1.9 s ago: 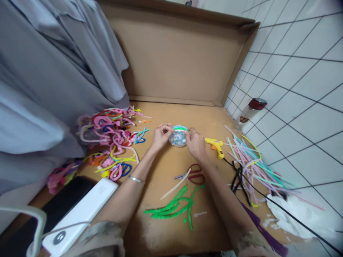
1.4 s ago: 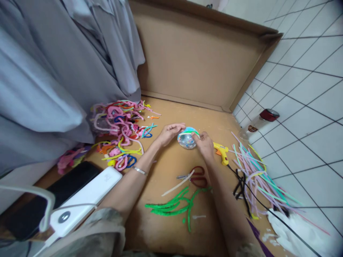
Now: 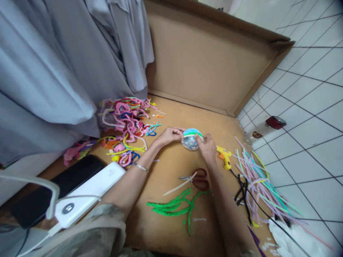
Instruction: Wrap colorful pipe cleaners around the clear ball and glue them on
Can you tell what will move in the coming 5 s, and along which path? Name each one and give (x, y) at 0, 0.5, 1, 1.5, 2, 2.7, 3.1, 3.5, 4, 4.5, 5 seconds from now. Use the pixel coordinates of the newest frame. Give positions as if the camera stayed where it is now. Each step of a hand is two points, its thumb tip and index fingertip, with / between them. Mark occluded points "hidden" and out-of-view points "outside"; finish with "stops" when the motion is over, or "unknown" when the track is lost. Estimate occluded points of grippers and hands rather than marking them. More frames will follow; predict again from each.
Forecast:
left hand: (184, 139)/(183, 139) (183, 138)/(182, 138) (180, 137)/(176, 132) (179, 137)/(175, 133) (178, 137)/(174, 134) (178, 138)/(174, 134) (178, 137)/(175, 134) (178, 137)/(174, 134) (178, 135)/(174, 134) (178, 135)/(174, 134) (177, 132)/(176, 133)
right hand: (196, 135)/(200, 139) (196, 135)/(200, 139) (199, 140)/(195, 138) (194, 141)/(195, 140) (194, 141)/(196, 141) (194, 143)/(195, 140) (193, 144)/(194, 141) (195, 143)/(194, 142) stops

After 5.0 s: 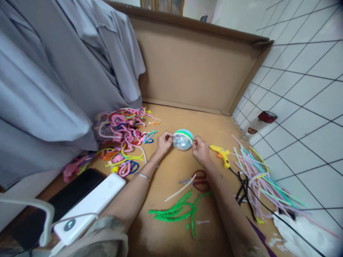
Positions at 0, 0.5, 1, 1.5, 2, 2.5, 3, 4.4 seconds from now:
white pipe cleaner: (183, 134) (183, 127) (184, 129) (185, 132) (190, 136) (195, 152) (190, 158) (192, 160)
yellow hot glue gun: (222, 153) (222, 153) (222, 153) (222, 153) (222, 153) (219, 148) (219, 150) (216, 144)
left hand: (173, 137)/(173, 137) (174, 135)/(173, 137) (175, 135)/(173, 136) (177, 136)/(174, 136) (188, 139)/(188, 134) (197, 150)/(196, 155) (198, 150)/(196, 153) (196, 148)/(196, 149)
right hand: (194, 145)/(191, 143) (191, 144)/(189, 140) (190, 142)/(190, 134) (193, 135)/(191, 133) (194, 136)/(194, 134) (214, 146)/(217, 147) (220, 153)/(227, 154) (214, 150)/(218, 150)

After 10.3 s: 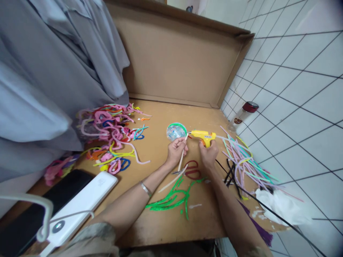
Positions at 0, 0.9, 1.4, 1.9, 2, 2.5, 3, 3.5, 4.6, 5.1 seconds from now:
yellow hot glue gun: (204, 136) (206, 135) (208, 135) (202, 136) (201, 137) (206, 136) (203, 137) (212, 138) (212, 140) (214, 144)
right hand: (202, 140)/(205, 142) (202, 140)/(207, 143) (204, 139)/(208, 142) (196, 140)/(203, 143) (196, 140)/(202, 143) (201, 138)/(206, 143) (198, 140)/(203, 144) (211, 142)/(216, 142) (212, 143)/(220, 143) (192, 142)/(191, 142)

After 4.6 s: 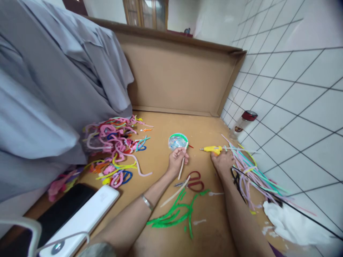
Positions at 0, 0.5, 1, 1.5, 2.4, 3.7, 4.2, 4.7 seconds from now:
white pipe cleaner: (183, 161) (184, 161) (185, 163) (186, 162) (174, 138) (178, 146) stops
left hand: (187, 149)/(185, 151) (191, 152)/(188, 153) (191, 153)/(190, 158) (194, 155)/(191, 158) (173, 141)/(172, 143) (173, 148)/(173, 150) stops
right hand: (214, 152)/(222, 152) (193, 152)/(192, 152) (191, 153)/(191, 158) (193, 152)/(192, 157) (180, 151)/(187, 142) (173, 154)/(179, 140) (181, 147)/(180, 140) (181, 145)/(181, 140)

